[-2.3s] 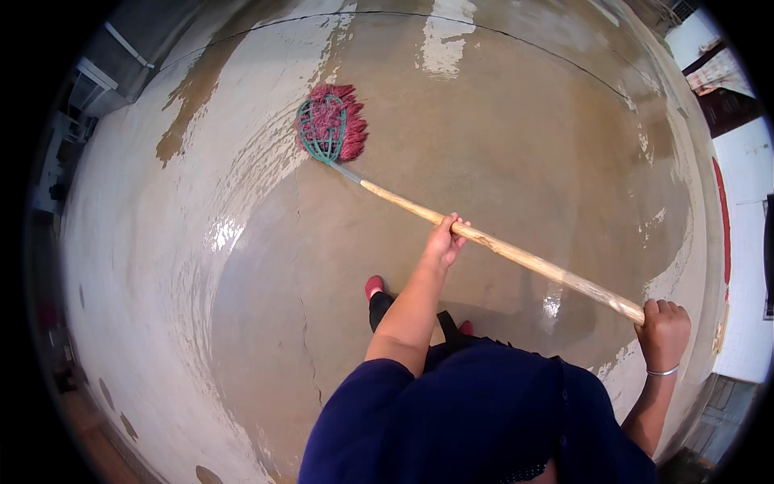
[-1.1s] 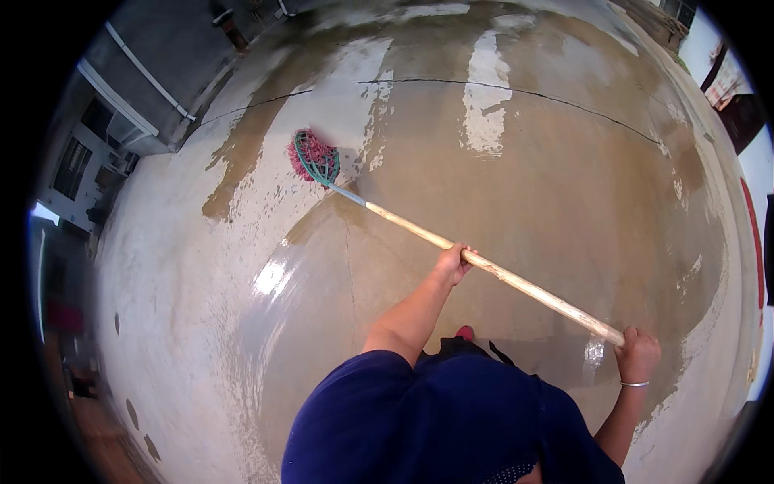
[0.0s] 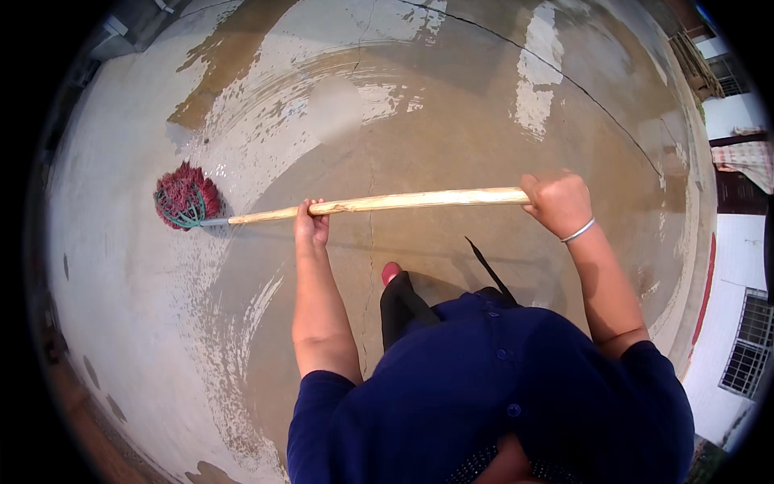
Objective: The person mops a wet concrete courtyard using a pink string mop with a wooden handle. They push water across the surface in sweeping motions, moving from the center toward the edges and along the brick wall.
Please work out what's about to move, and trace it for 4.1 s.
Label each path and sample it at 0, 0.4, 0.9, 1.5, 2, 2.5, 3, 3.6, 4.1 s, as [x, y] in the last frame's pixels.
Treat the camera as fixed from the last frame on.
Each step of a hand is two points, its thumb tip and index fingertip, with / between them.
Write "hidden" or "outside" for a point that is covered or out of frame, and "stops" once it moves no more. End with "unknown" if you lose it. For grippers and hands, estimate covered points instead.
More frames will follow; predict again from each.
pink string mop with wooden handle: [290, 213] [202, 267] [247, 63] [218, 72] [122, 197] [171, 62] outside [119, 109] [89, 251]
left hand: [306, 201]/[311, 202] [220, 249]/[220, 248] [287, 67]/[287, 69] [261, 68]/[262, 70] [159, 207]/[158, 207] [207, 64]/[206, 65] [270, 3]/[270, 4] [150, 100]/[150, 101] [112, 239]/[112, 239]
right hand: [532, 201]/[539, 193] [390, 112]/[392, 104] [507, 4]/[520, 13] outside [193, 49]/[198, 45] outside outside outside [103, 104]/[104, 99]

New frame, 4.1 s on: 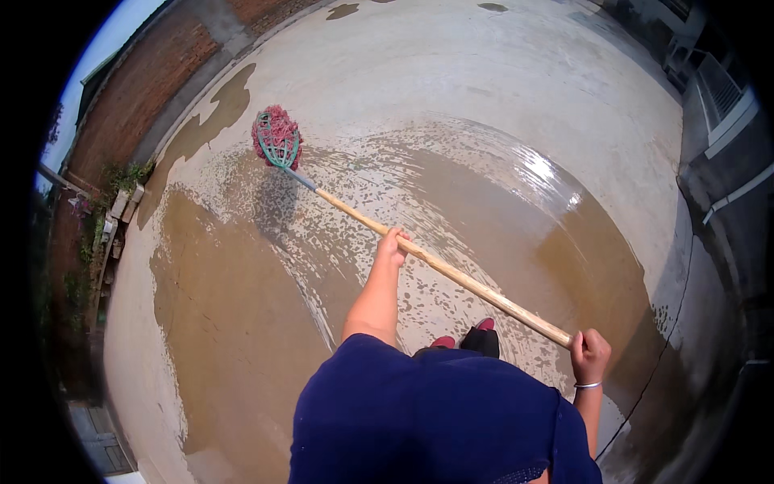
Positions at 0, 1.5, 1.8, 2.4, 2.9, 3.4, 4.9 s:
pink string mop with wooden handle: [369, 221] [268, 176] [251, 163] [224, 140] [219, 113] [196, 126] [179, 130]
left hand: [400, 229]/[399, 232] [288, 165]/[290, 164] [264, 170]/[266, 165] [244, 136]/[245, 134] [242, 103]/[243, 104] [211, 127]/[212, 126] [195, 126]/[195, 127]
right hand: [581, 333]/[584, 344] [322, 78]/[323, 72] [278, 79]/[277, 74] [253, 72]/[256, 65] [259, 62]/[263, 57] [232, 71]/[234, 67] [204, 97]/[208, 93]

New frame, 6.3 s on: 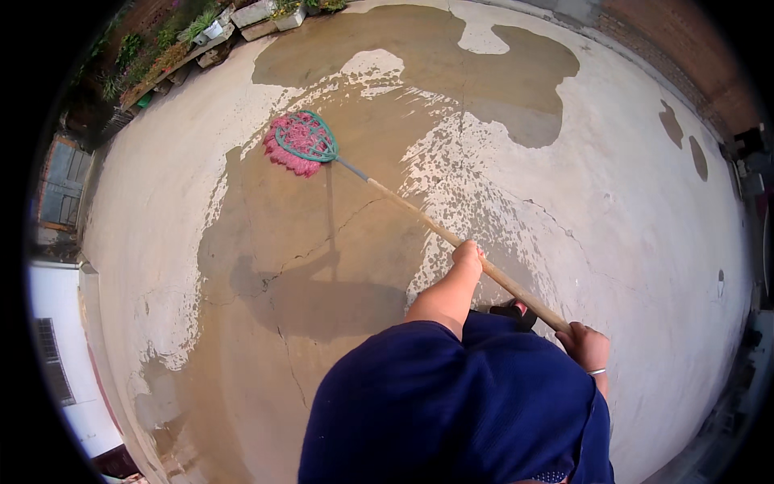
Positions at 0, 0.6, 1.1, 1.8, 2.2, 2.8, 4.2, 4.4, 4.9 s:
pink string mop with wooden handle: [433, 225] [414, 167] [291, 258] [291, 197] [356, 122] [309, 87] [329, 51] [313, 45] [255, 52]
left hand: [471, 239]/[471, 242] [452, 185]/[449, 190] [320, 243]/[322, 249] [335, 203]/[333, 207] [401, 153]/[399, 155] [350, 107]/[344, 111] [354, 84]/[352, 85] [346, 73]/[341, 74] [285, 66]/[279, 69]
right hand: [560, 334]/[574, 334] [549, 300]/[563, 300] [430, 218]/[445, 203] [395, 211]/[413, 206] [406, 242]/[424, 246] [389, 139]/[405, 139] [280, 119]/[288, 121] [275, 105]/[284, 104] [272, 62]/[280, 56]

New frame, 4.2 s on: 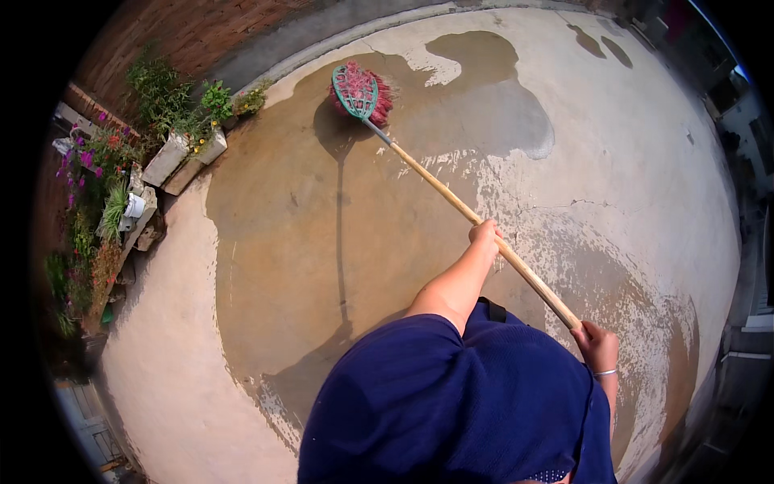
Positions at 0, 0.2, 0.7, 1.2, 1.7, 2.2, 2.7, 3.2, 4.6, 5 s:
pink string mop with wooden handle: [452, 198] [436, 201] [311, 243] [283, 201] [367, 143] [406, 147] [461, 224] [558, 172] [646, 194] [662, 152]
left hand: [493, 223]/[491, 225] [482, 215]/[479, 220] [347, 233]/[344, 241] [320, 210]/[316, 214] [394, 177]/[392, 178] [437, 179]/[431, 181] [479, 233]/[478, 236] [558, 205]/[557, 207] [629, 206]/[632, 208] [651, 165]/[651, 167]
right hand: [574, 332]/[584, 328] [576, 328]/[588, 321] [457, 269]/[469, 258] [379, 223]/[394, 215] [401, 258]/[417, 259] [483, 289]/[497, 289] [590, 289]/[606, 294] [629, 274]/[640, 284] [712, 241]/[712, 240] [712, 226]/[714, 225]

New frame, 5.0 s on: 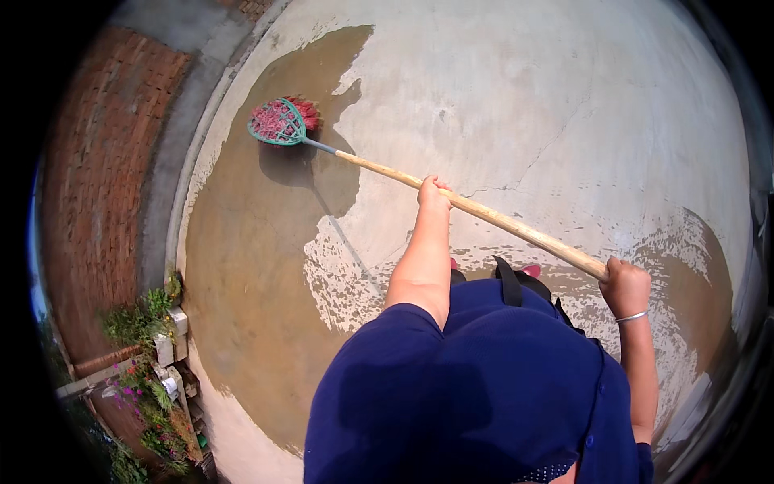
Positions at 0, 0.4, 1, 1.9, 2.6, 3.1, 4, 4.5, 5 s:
pink string mop with wooden handle: [402, 177] [472, 146] [566, 144] [481, 16] [407, 28] outside [261, 79] [293, 37] outside
left hand: [435, 174]/[435, 181] [485, 144]/[486, 150] [563, 152]/[566, 155] [493, 35]/[494, 38] [425, 54]/[424, 53] outside [285, 104]/[282, 103] [322, 57]/[318, 58] outside/[360, 1]
right hand: [612, 274]/[617, 275] [668, 182]/[672, 180] [706, 137]/[706, 136] [647, 64]/[650, 63] outside outside outside [367, 7]/[364, 3] outside

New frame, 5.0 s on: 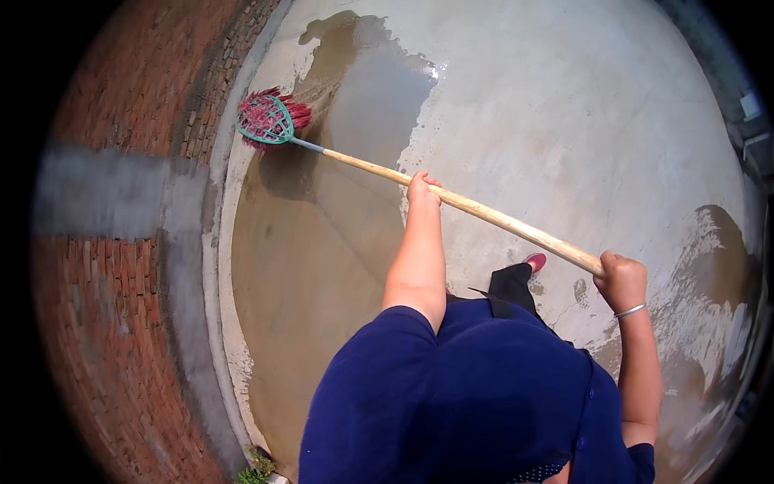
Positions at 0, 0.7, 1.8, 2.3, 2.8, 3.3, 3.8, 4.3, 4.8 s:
pink string mop with wooden handle: [391, 174] [522, 159] [532, 5] [592, 40] outside outside outside outside outside
left hand: [424, 171]/[421, 177] [509, 160]/[513, 160] [532, 22]/[533, 25] [576, 56]/[579, 54] [554, 7]/[554, 9] outside outside outside outside
right hand: [605, 269]/[610, 268] [662, 103]/[660, 102] [646, 34]/[647, 32] [644, 14]/[643, 13] [635, 3]/[635, 1] outside outside outside outside

